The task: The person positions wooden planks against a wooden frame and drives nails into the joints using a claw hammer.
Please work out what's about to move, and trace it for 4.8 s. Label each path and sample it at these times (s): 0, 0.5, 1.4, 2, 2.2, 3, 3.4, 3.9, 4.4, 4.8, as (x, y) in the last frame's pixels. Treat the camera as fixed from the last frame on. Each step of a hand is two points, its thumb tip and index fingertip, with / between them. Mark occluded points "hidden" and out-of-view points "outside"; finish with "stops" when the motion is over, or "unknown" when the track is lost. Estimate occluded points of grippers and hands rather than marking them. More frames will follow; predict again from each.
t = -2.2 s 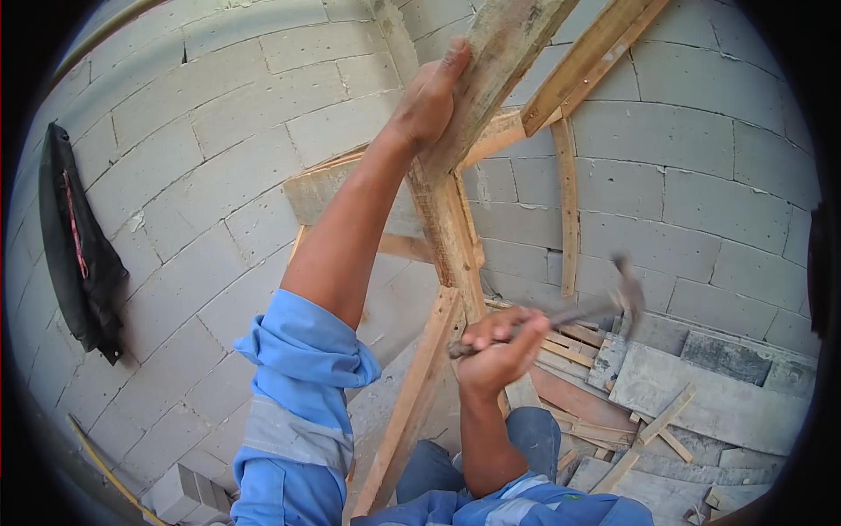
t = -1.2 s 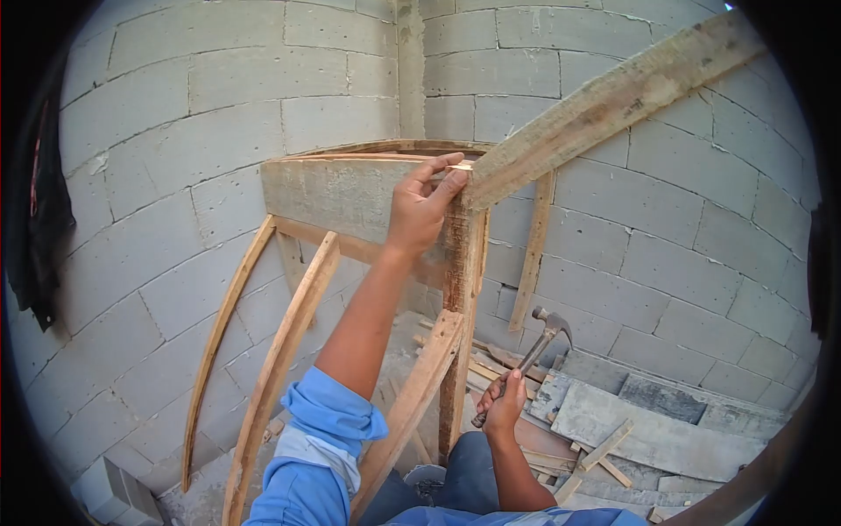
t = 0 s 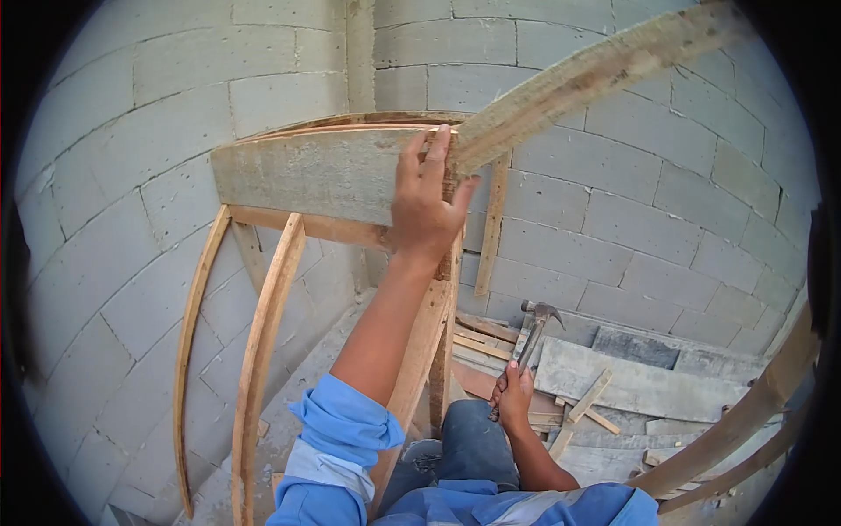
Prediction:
claw hammer: (528, 347) (494, 361) (478, 394) (477, 420) (477, 422) (474, 420) (472, 418) (480, 400) (517, 325) (568, 268)
steel nail: hidden hidden hidden hidden hidden hidden hidden (460, 431) (463, 105) (468, 109)
left hand: (473, 175)/(445, 130) (472, 175)/(466, 136) (426, 469)/(424, 467) (428, 474)/(423, 469) (430, 467)/(424, 465) (436, 464)/(427, 468) (433, 450)/(426, 455) (471, 424)/(472, 419) (483, 119)/(483, 106) (483, 122)/(484, 109)
right hand: (513, 360)/(509, 372) (481, 371)/(481, 380) (469, 405)/(472, 414) (477, 436)/(479, 444) (473, 435)/(475, 444) (465, 436)/(473, 445) (465, 433)/(472, 443) (469, 408)/(474, 418) (507, 348)/(498, 351) (570, 308)/(565, 281)

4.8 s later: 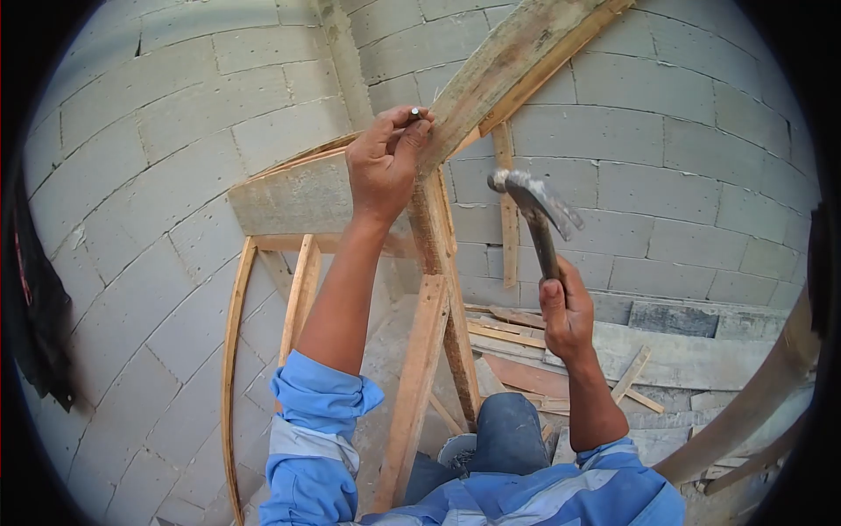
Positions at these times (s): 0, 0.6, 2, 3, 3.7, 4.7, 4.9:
claw hammer: (543, 243) (521, 142) (590, 126) (595, 124) (759, 213) (482, 168) (725, 236)
steel nail: (414, 114) (431, 119) (436, 121) (432, 136) stops
left hand: (420, 125)/(420, 112) (424, 129)/(426, 114) (426, 133)/(429, 120) (379, 128)/(407, 124) (370, 144)/(406, 131) (375, 155)/(403, 132) (374, 156)/(402, 132)
right hand: (549, 284)/(545, 257) (547, 216)/(549, 162) (581, 206)/(579, 161) (585, 197)/(585, 154) (685, 211)/(648, 153) (518, 201)/(522, 200) (648, 235)/(606, 191)

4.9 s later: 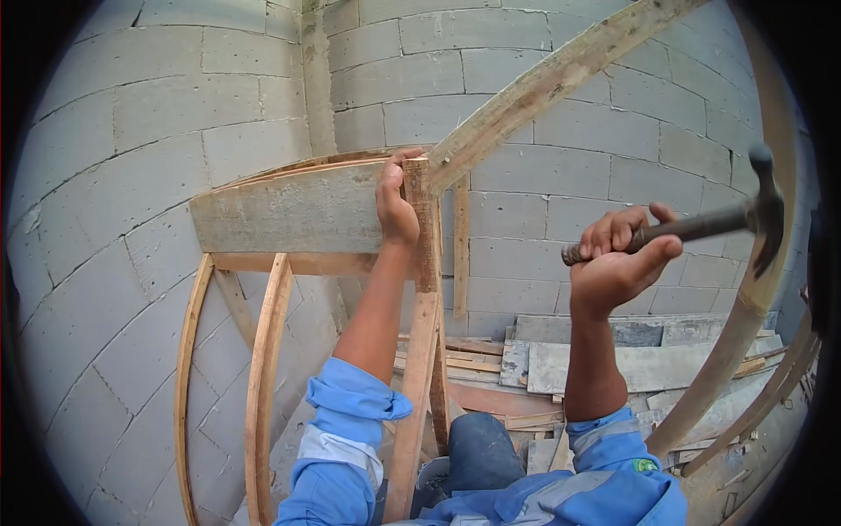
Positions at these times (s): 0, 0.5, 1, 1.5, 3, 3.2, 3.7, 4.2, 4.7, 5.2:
claw hammer: (696, 227) (492, 201) (560, 196) (516, 293) (491, 396) (518, 329) (470, 216) (496, 199) (566, 188) (600, 240)
left hand: (395, 170)/(419, 152) (391, 174)/(421, 155) (390, 166)/(417, 150) (450, 193)/(420, 157) (452, 189)/(438, 142) (444, 195)/(432, 149) (442, 193)/(409, 147) stops
right hand: (650, 232)/(617, 207) (536, 237)/(530, 235) (522, 238)/(521, 237) (514, 322)/(503, 328) (497, 407)/(491, 421) (520, 355)/(510, 361) (489, 243)/(492, 248) (506, 238)/(508, 243) (542, 237)/(530, 236) (525, 245)/(525, 239)

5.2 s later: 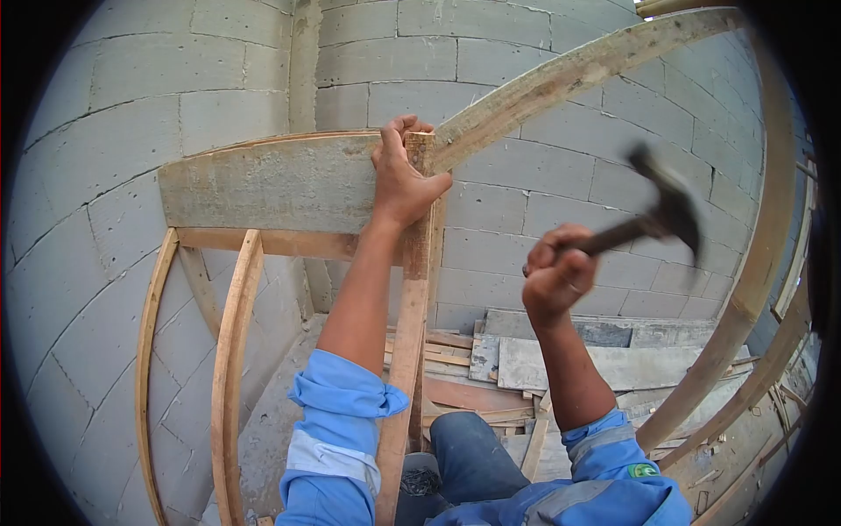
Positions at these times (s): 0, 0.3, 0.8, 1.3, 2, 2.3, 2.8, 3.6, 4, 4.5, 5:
claw hammer: (618, 235) (614, 208) (491, 190) (531, 187) (477, 368) (462, 400) (458, 401) (460, 400) (461, 395) (482, 392) (464, 399)
left hand: (442, 170)/(408, 117) (443, 173)/(406, 116) (445, 178)/(409, 120) (442, 177)/(407, 119) (448, 174)/(436, 130) (458, 172)/(436, 135) (465, 162)/(447, 128) (457, 167)/(454, 115) (516, 282)/(507, 255) (423, 472)/(421, 474) (413, 492)/(408, 494)
right hand: (543, 233)/(538, 228) (559, 245)/(547, 238) (507, 229)/(514, 232) (522, 230)/(524, 231) (472, 387)/(470, 395) (451, 417)/(454, 425) (448, 416)/(451, 424) (449, 414)/(454, 422) (451, 408)/(454, 418) (469, 400)/(473, 410) (459, 411)/(461, 420)

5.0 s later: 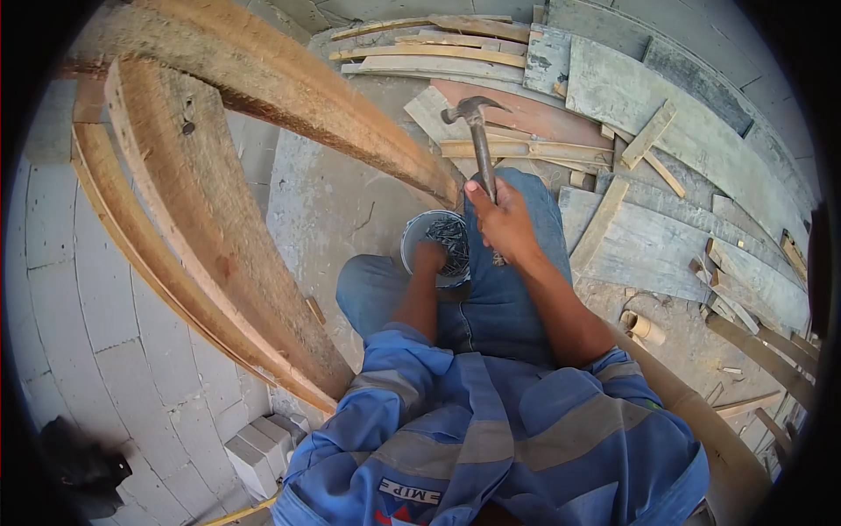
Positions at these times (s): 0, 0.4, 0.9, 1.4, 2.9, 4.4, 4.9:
left hand: (442, 253)/(437, 254) (449, 249)/(444, 248) (451, 233)/(449, 236) (447, 228)/(443, 228) (441, 243)/(438, 242) (443, 220)/(447, 221) (447, 223)/(449, 224)

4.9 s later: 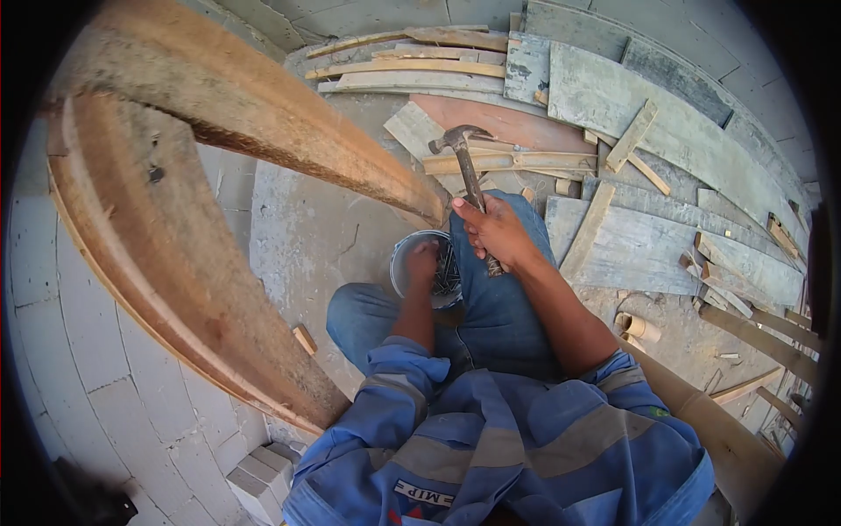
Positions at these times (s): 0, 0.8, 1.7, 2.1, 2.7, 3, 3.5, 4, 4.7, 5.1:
claw hammer: (469, 180) (421, 186) (478, 382) hidden hidden hidden hidden hidden hidden hidden
right hand: (454, 200)/(467, 214) (412, 215)/(432, 228) outside unknown

